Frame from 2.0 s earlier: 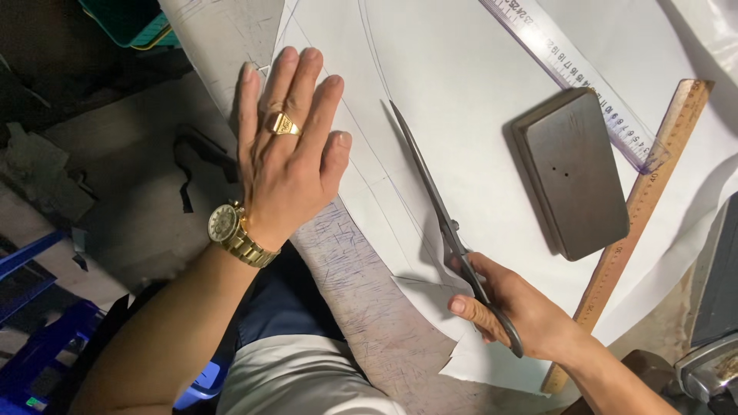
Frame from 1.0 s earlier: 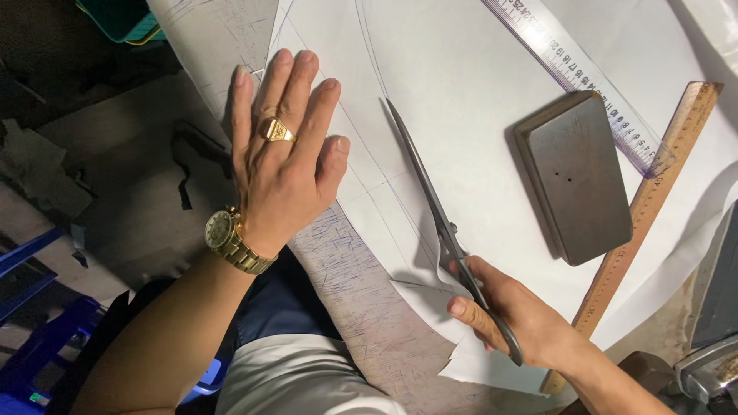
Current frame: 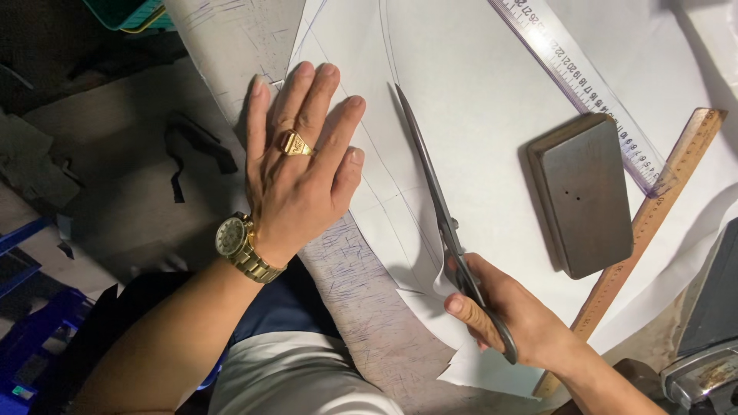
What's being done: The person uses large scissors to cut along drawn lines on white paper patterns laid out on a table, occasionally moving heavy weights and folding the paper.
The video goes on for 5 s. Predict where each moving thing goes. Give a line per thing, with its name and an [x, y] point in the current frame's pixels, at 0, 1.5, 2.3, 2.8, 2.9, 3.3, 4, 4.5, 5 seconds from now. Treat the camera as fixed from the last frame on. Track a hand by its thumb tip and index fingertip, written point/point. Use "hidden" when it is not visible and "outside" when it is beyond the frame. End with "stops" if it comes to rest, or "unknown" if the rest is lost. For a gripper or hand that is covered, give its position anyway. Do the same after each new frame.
large dark tailor scissors: [447, 231] [433, 205] [421, 187] [416, 186] [414, 186] [407, 176] [399, 171] [392, 158] [389, 162]
large white sheet: [502, 161] [502, 148] [510, 146] [511, 145] [514, 145] stops
curved white collar pattern piece: [386, 205] [381, 185] [378, 176] [374, 178] [373, 178] [372, 176] [368, 173] stops
left hand: [357, 149]/[362, 100] [338, 76]/[350, 32] [330, 72]/[344, 27] [328, 73]/[341, 31] [328, 73]/[341, 31] [322, 68]/[338, 29] [318, 66]/[335, 27] stops
right hand: [449, 298]/[445, 288] [428, 284]/[444, 291] [419, 274]/[432, 275] [409, 266]/[422, 275] [406, 266]/[423, 276] [399, 264]/[419, 271] [386, 255]/[412, 270] [379, 249]/[403, 259] [373, 248]/[400, 265]

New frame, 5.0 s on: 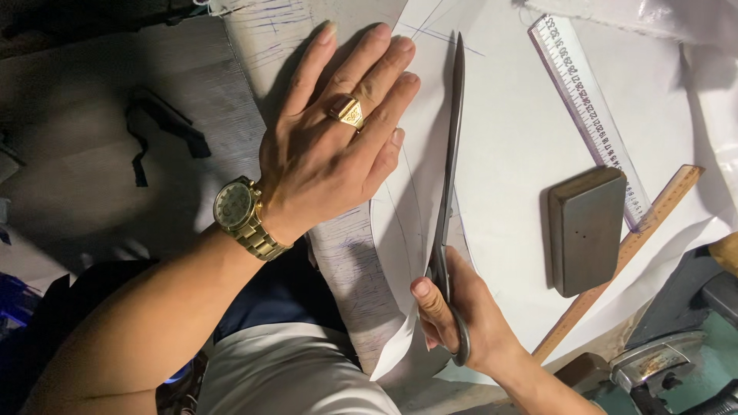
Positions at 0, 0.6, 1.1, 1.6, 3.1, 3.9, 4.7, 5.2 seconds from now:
large dark tailor scissors: [445, 210] [442, 209] [482, 212] [536, 134] outside stops
large white sheet: [536, 179] [538, 178] [550, 220] [550, 220] [550, 220] [648, 206] outside outside
curved white collar pattern piece: [401, 207] [404, 206] [429, 210] [487, 245] [537, 374] stops
wooden ruler: [619, 261] [619, 261] [619, 261] [619, 261] [552, 276] [615, 292] stops
clear plastic ruler: [590, 120] [590, 120] [590, 120] [590, 120] [564, 132] outside stops
left hand: [394, 123]/[413, 82] [394, 123]/[415, 82] [397, 123]/[415, 94] [407, 139]/[420, 101] [568, 126]/[578, 85] outside [639, 55]/outside unknown
right hand: [414, 282]/[431, 293] [403, 279]/[425, 293] [499, 301]/[463, 268] [564, 176]/[532, 172] [545, 321]/[561, 319] [580, 322]/[582, 330] outside unknown

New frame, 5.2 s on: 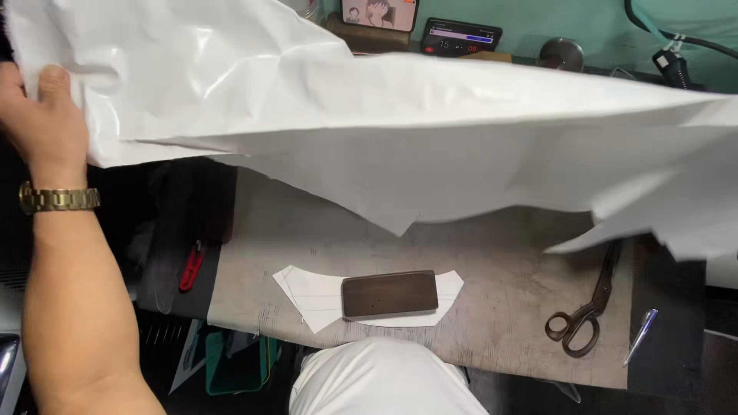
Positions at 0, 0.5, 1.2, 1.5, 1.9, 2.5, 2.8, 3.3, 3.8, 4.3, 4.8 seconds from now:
large white sheet: [369, 121] [397, 186] [390, 259] [426, 276] [519, 244] [476, 255] [475, 272] [370, 268] [501, 259] [559, 257] [542, 248]
left hand: [55, 70]/[43, 85] [140, 226]/[151, 253] [106, 382]/[106, 384] [280, 331]/[283, 316] [527, 310]/[536, 299] [463, 376]/[471, 335] [321, 330]/[308, 316] [146, 363]/[179, 345] [558, 386]/[563, 328] [522, 372]/[525, 347] [434, 354]/[421, 324]

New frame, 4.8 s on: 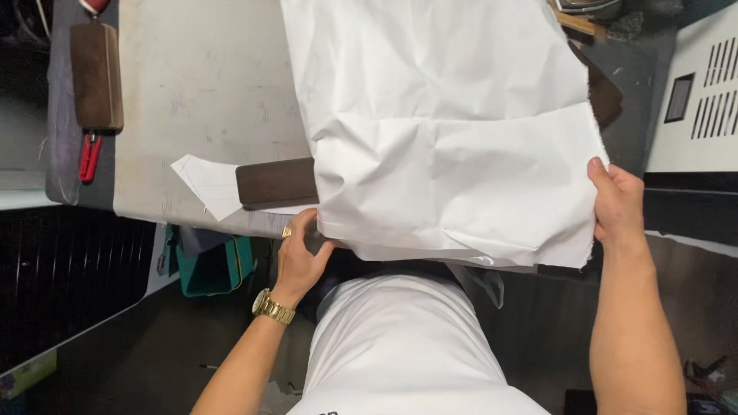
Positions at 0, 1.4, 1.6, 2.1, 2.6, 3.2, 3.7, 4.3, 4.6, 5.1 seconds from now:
large white sheet: [450, 127] [303, 111] [292, 103] [313, 118] [333, 125] [318, 128] [238, 123] [212, 161] [175, 170] [201, 164]
left hand: [331, 241]/[316, 211] [185, 221]/[176, 206] [193, 239]/[184, 210] [196, 202]/[192, 208] [222, 194]/[222, 192] [201, 151]/[217, 150] [74, 69]/[126, 68] [129, 216]/[136, 217] [118, 224]/[127, 227] [156, 214]/[163, 218]

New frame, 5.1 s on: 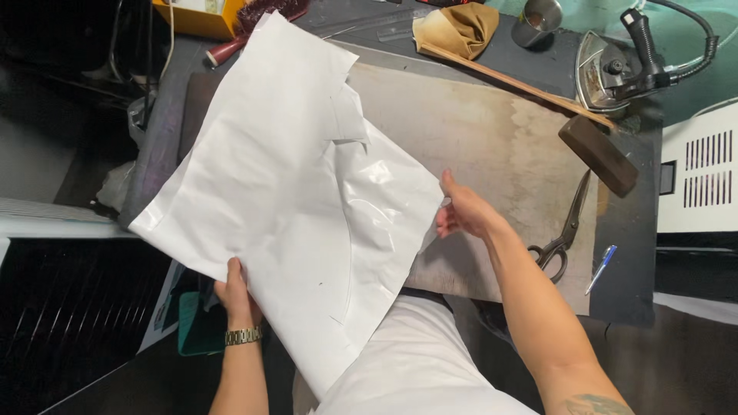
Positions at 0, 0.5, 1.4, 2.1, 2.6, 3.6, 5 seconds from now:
large white sheet: [300, 207] [353, 128] [367, 150] [428, 154] [437, 161] [412, 132] [473, 183]
left hand: [237, 254]/[234, 260] [261, 225]/[259, 221] [282, 246]/[281, 242] [436, 277]/[432, 253] [419, 147]/[414, 143] [372, 153]/[357, 144] [436, 199]/[432, 183]
right hand: [445, 167]/[430, 199] [498, 47]/[508, 32] [337, 131]/[346, 114] [456, 181]/[464, 171] [493, 154]/[510, 161] [408, 165]/[413, 151] [457, 162]/[465, 144]

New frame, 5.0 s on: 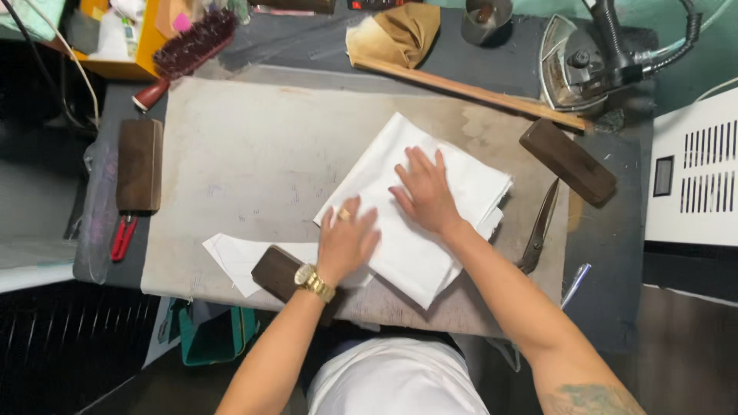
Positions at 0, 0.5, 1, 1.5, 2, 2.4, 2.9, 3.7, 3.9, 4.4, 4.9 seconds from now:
large dark tailor scissors: [536, 240] [536, 240] [536, 240] [536, 240] [536, 240] [536, 240] [536, 240] [536, 240] [536, 240] [528, 250] [488, 273]
large white sheet: [415, 210] [428, 223] [341, 336] [270, 314] hidden hidden hidden hidden hidden hidden hidden
curved white collar pattern piece: [271, 257] [271, 257] [271, 257] [271, 257] [271, 257] [271, 257] [314, 262] [438, 229] [425, 235] [357, 228] [357, 228]
dark rectangular metal weight: [288, 278] [288, 278] [288, 278] [288, 278] [288, 278] [288, 278] [245, 256] [215, 143] stops
left hand: [376, 231]/[374, 211] [369, 205]/[366, 198] [273, 403]/[264, 374] outside/[283, 402] [269, 371]/[268, 360] [257, 313]/[259, 303] [264, 262]/[252, 237] [343, 256]/[357, 246] [366, 265]/[377, 248] [356, 267]/[369, 255] [369, 352]/[381, 360]
right hand: [395, 189]/[403, 169] [443, 234]/[458, 233] [328, 355]/[357, 343] [294, 339]/[296, 329] [312, 261]/[308, 258] [301, 364]/[315, 358] [382, 266]/[381, 247] [372, 262]/[389, 249] [424, 268]/[431, 257] [492, 287]/[512, 273] [469, 297]/[472, 299]

